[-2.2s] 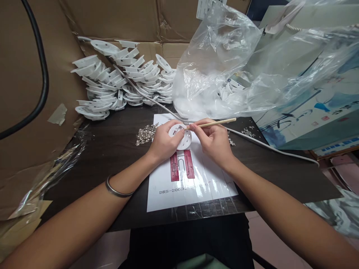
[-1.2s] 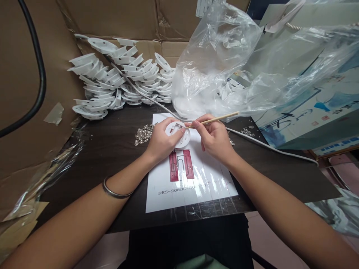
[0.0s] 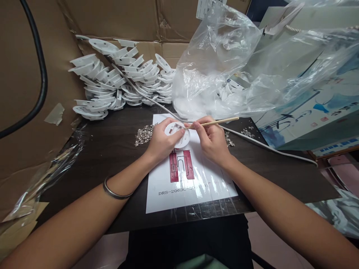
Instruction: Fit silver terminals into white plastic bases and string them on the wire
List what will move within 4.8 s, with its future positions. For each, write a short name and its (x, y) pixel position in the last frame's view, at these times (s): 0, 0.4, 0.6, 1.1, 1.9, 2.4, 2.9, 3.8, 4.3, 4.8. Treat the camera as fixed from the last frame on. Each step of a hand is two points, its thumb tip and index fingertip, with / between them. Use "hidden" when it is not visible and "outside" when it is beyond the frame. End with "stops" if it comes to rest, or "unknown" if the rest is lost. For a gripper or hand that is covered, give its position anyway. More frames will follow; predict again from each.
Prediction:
round white plastic base: (178, 135) (177, 135) (177, 135) (157, 119) (165, 124) (161, 123) (147, 114) (185, 140) (187, 146) (187, 147)
thin wooden stick: (212, 123) (206, 123) (206, 124) (217, 123) (219, 120) (227, 119) (223, 125) (216, 135) (215, 143) (216, 147)
left hand: (186, 131)/(182, 129) (186, 131)/(181, 131) (186, 131)/(181, 130) (164, 112)/(161, 113) (172, 117)/(170, 118) (166, 115)/(163, 116) (144, 103)/(143, 105) (189, 133)/(188, 132) (194, 140)/(195, 139) (193, 138)/(196, 141)
right hand: (193, 123)/(191, 130) (189, 126)/(187, 132) (189, 127)/(187, 133) (198, 120)/(193, 124) (204, 115)/(199, 125) (211, 111)/(202, 118) (217, 110)/(209, 119) (201, 132)/(201, 142) (199, 142)/(200, 147) (200, 144)/(201, 149)

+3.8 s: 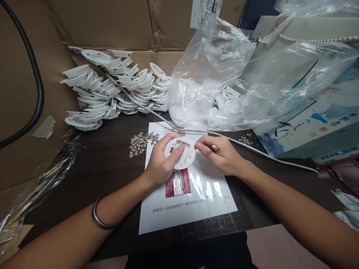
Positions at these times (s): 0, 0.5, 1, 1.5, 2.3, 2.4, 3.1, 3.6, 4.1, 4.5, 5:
round white plastic base: (181, 153) (183, 160) (184, 161) (181, 157) stops
thin wooden stick: (213, 148) (212, 156) (214, 160) (222, 138) (226, 142) (226, 144) (226, 160) (225, 161) (224, 160) (225, 159) (221, 157)
left hand: (185, 146)/(184, 144) (190, 153)/(192, 152) (189, 152)/(193, 154) (184, 146)/(188, 146) (185, 149)/(190, 150) (186, 150)/(190, 150) (186, 151)/(191, 149) (186, 151)/(191, 147) stops
right hand: (197, 146)/(198, 154) (196, 155)/(197, 160) (197, 157)/(198, 162) (214, 136)/(204, 148) (203, 142)/(198, 148) (201, 144)/(197, 148) (200, 157)/(188, 157) (203, 155)/(189, 153) (201, 156)/(188, 153) (202, 156)/(189, 152) (197, 154)/(189, 151)

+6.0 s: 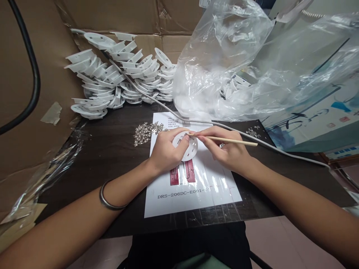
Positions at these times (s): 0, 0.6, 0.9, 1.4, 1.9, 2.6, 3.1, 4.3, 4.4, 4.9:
thin wooden stick: (223, 140) (224, 129) (224, 130) (224, 131) (224, 131) (219, 130) (216, 127) (217, 127) (218, 127) (221, 128)
right hand: (199, 139)/(193, 138) (203, 130)/(198, 142) (202, 133)/(198, 143) (204, 131)/(199, 138) (204, 132)/(199, 142) (200, 131)/(198, 145) (198, 130)/(207, 150) (198, 131)/(194, 138) (198, 131)/(194, 138) (202, 131)/(194, 135)

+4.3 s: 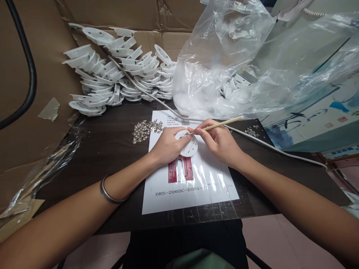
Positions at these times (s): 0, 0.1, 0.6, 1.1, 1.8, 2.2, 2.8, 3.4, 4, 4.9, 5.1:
round white plastic base: (186, 143) (186, 143) (186, 143) (186, 144) (186, 143) (186, 143) (186, 144) (175, 131) (179, 136) (180, 138) (181, 138)
thin wooden stick: (216, 126) (216, 125) (219, 127) (216, 128) (217, 127) (217, 129) (218, 126) (249, 124) (227, 128) (224, 129) (237, 125)
left hand: (194, 135)/(197, 140) (194, 135)/(197, 139) (195, 134)/(199, 135) (194, 135)/(197, 138) (193, 135)/(198, 137) (194, 134)/(200, 136) (195, 136)/(199, 137) (178, 120)/(180, 121) (181, 125)/(187, 125) (185, 129)/(189, 128) (186, 130)/(189, 129)
right hand: (196, 129)/(193, 136) (197, 129)/(193, 137) (200, 129)/(193, 134) (198, 132)/(192, 137) (198, 132)/(192, 137) (197, 131)/(191, 135) (199, 130)/(194, 137) (233, 109)/(218, 133) (225, 141)/(223, 142) (216, 139)/(218, 141) (221, 115)/(212, 134)

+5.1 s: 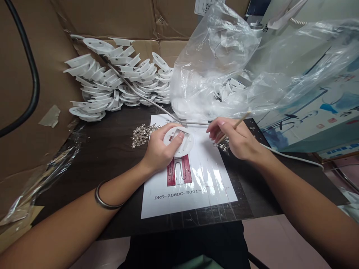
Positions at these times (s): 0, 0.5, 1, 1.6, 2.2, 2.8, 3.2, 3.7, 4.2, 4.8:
round white plastic base: (178, 142) (180, 143) (181, 142) (180, 138) (196, 138) (194, 138) (195, 131) (191, 136) (186, 131) (182, 130)
thin wooden stick: (232, 128) (224, 137) (219, 138) (243, 133) (231, 131) (231, 131) (230, 142) (223, 148) (208, 138) (200, 131)
left hand: (184, 133)/(186, 132) (187, 136)/(188, 133) (185, 136)/(189, 133) (184, 131)/(186, 130) (183, 128)/(192, 133) (184, 127)/(190, 134) (179, 122)/(184, 126) (192, 133)/(196, 125) (197, 141)/(186, 115) (195, 140)/(184, 118)
right hand: (217, 119)/(209, 137) (196, 138)/(196, 137) (195, 137)/(192, 136) (213, 120)/(200, 129) (200, 130)/(204, 138) (200, 129)/(203, 139) (207, 127)/(202, 133) (198, 141)/(195, 141) (215, 126)/(204, 113) (200, 131)/(212, 127)

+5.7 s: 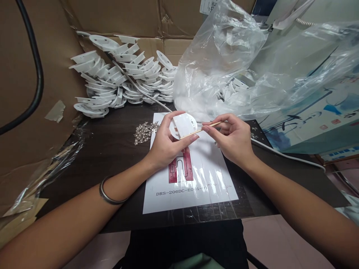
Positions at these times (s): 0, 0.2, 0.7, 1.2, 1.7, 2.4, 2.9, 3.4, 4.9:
round white plastic base: (183, 126) (183, 126) (186, 126) (187, 125) (187, 127) (187, 127) (189, 130) (194, 137) (195, 134)
thin wooden stick: (205, 129) (205, 129) (209, 132) (209, 133) (207, 132) (207, 133) (208, 149) (206, 144) (210, 141)
left hand: (199, 138)/(185, 115) (200, 137)/(186, 115) (202, 140)/(189, 113) (201, 140)/(192, 114) (199, 139)/(194, 118) (200, 141)/(189, 115) (198, 139)/(193, 118) (201, 142)/(202, 124) (197, 139)/(195, 118)
right hand: (203, 128)/(212, 126) (203, 129)/(211, 127) (198, 136)/(202, 134) (198, 135)/(201, 136) (196, 136)/(200, 137) (207, 122)/(208, 135) (195, 135)/(202, 153) (198, 133)/(203, 144) (200, 127)/(203, 140)

